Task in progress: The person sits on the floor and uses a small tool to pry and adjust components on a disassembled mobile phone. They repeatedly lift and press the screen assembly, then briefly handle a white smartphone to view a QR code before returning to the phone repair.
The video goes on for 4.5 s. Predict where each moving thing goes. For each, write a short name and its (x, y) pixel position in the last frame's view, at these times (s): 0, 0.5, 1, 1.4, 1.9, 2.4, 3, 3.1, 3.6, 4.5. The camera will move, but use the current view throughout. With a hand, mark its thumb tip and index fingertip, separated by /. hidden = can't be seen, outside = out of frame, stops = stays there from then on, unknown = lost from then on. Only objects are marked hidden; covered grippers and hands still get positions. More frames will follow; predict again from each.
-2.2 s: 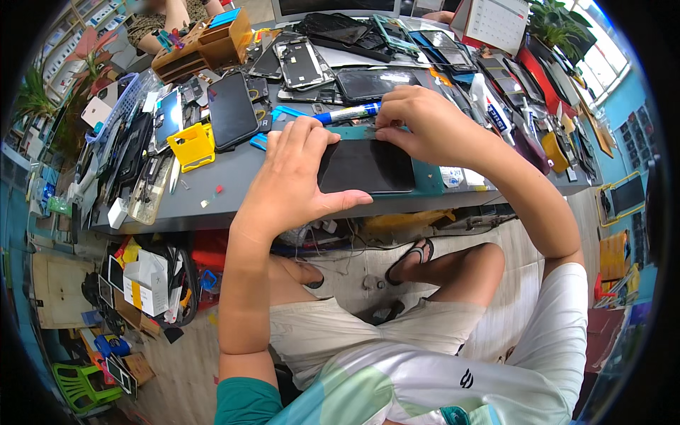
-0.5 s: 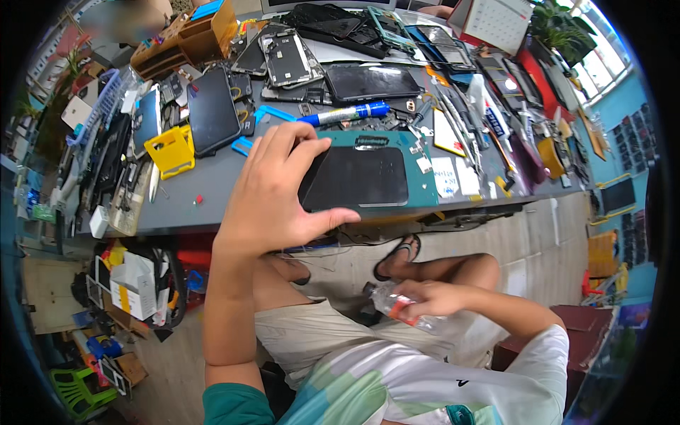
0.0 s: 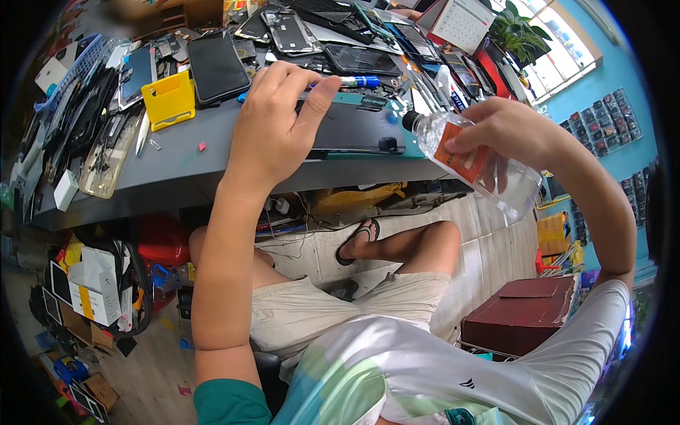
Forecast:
clear plastic bottle with orange label: (475, 161) (461, 146) (463, 148) (384, 259) (319, 251) (325, 248) stops
thin metal razor blade: (372, 103) (372, 103) (372, 103) (372, 103) (372, 103) (372, 103) (372, 103) (366, 102) (361, 106) (353, 107)
left hand: (338, 87)/(320, 86) (341, 85)/(321, 89) (332, 86)/(319, 85) (336, 107)/(322, 94) (345, 170)/(326, 102) (347, 176)/(328, 105) (352, 163)/(330, 100) (353, 162)/(331, 101) (355, 164)/(328, 104) (354, 169)/(326, 106)
right hand: (454, 150)/(457, 146) (454, 140)/(436, 132) (440, 145)/(437, 131) (381, 276)/(367, 248) (315, 264)/(308, 248) (335, 264)/(332, 257) (381, 110)/(384, 93) (370, 109)/(373, 95) (368, 109)/(369, 102) (359, 108)/(361, 102)

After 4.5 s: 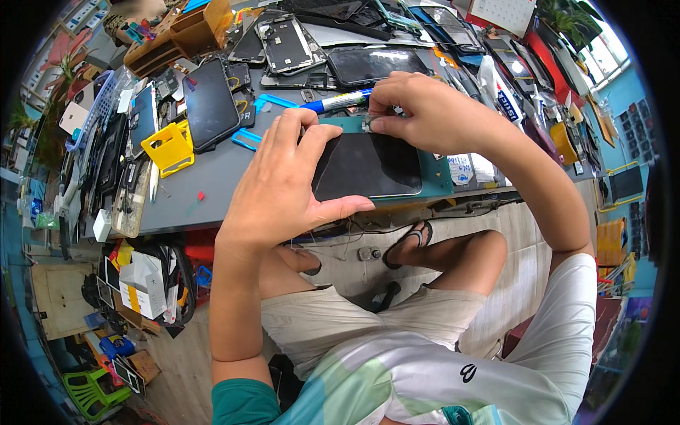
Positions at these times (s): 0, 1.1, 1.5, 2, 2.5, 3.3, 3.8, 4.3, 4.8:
right hand: (376, 126)/(381, 116) (371, 124)/(378, 120) (373, 129)/(380, 121) (373, 128)/(382, 123) (387, 138)/(394, 129) (384, 129)/(388, 123) stops

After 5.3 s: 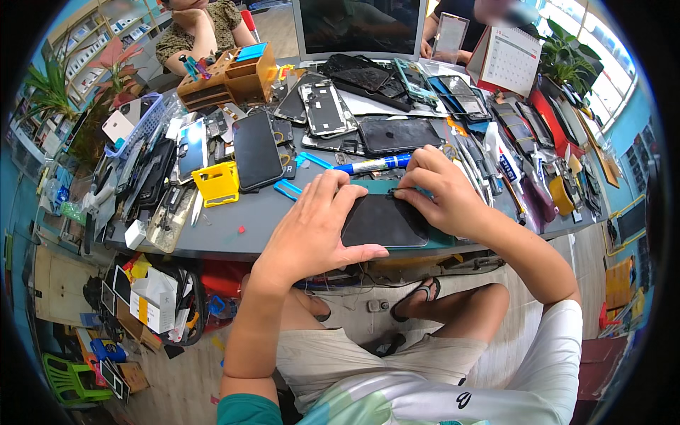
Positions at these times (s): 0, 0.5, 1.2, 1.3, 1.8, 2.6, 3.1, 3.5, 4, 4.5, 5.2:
thin metal razor blade: (393, 192) (395, 189) (392, 188) (391, 188) (390, 187) (380, 187) stops
right hand: (400, 197)/(407, 192) (398, 193)/(405, 187) (394, 190)/(400, 187) (394, 190)/(401, 188) (397, 192)/(405, 193) (385, 193)/(392, 186) (387, 192)/(390, 183) (384, 191)/(387, 185) stops

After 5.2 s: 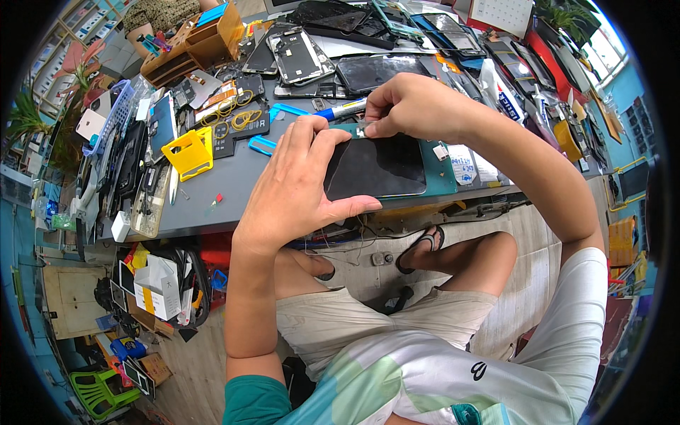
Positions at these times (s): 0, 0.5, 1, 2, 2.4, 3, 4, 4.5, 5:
thin metal razor blade: (362, 130) (363, 130) (363, 130) (369, 129) (378, 133) (383, 132) (378, 129) (382, 137) (376, 130)
right hand: (370, 137)/(377, 134) (370, 136)/(377, 135) (370, 137)/(377, 134) (379, 137)/(388, 133) (386, 137)/(392, 128) (393, 136)/(396, 128) (387, 133)/(395, 128) (393, 141)/(395, 133) (382, 137)/(388, 128)

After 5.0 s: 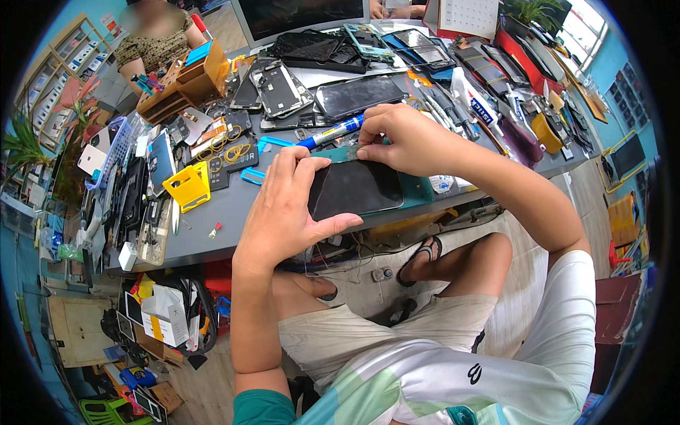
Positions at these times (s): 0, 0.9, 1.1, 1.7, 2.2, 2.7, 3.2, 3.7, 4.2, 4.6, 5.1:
black smartphone with cracked screen: (353, 188) (353, 191) (352, 189) (352, 188) (352, 186) (351, 187) (352, 195) (338, 214) (328, 217) stops
left hand: (357, 222)/(322, 161) (357, 227)/(322, 166) (357, 223)/(322, 162) (357, 222)/(322, 162) (354, 221)/(323, 160) (356, 222)/(322, 164) (357, 228)/(322, 164) (347, 246)/(316, 172) (348, 244)/(306, 170) stops
right hand: (362, 157)/(367, 148) (359, 159)/(368, 159) (361, 155)/(369, 153) (365, 155)/(370, 146) (365, 156)/(376, 156) (364, 155)/(376, 155) (379, 160)/(382, 148) (369, 176)/(370, 167) (351, 177)/(358, 167) (349, 176)/(357, 170) (351, 177)/(351, 169)

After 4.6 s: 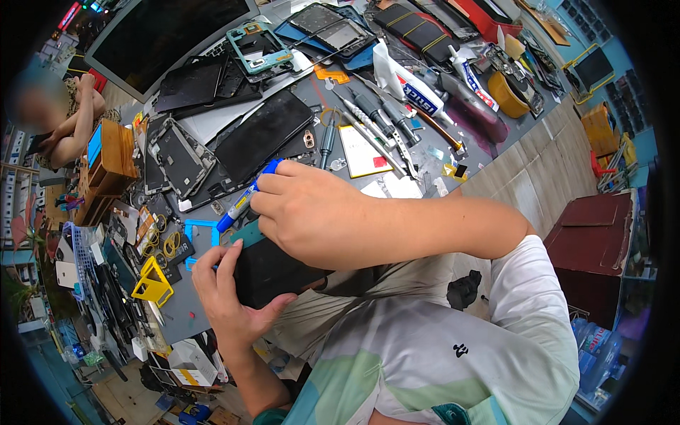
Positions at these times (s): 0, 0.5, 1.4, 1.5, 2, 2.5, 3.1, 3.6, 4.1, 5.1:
black smartphone with cracked screen: (275, 268) (279, 265) (293, 255) (293, 255) (294, 255) (294, 255) (270, 270) stops
thin metal razor blade: hidden hidden (278, 222) (279, 219) (278, 219) (276, 221) (298, 265) (319, 290) (343, 311) (318, 295)
right hand: (280, 237)/(286, 226) (284, 231)/(281, 222) (284, 222)/(293, 209) (284, 221)/(296, 207) (283, 222)/(297, 211) (277, 217)/(284, 203) (303, 273)/(289, 258) (336, 303)/(318, 272) (359, 311)/(337, 294) (333, 295)/(330, 289)

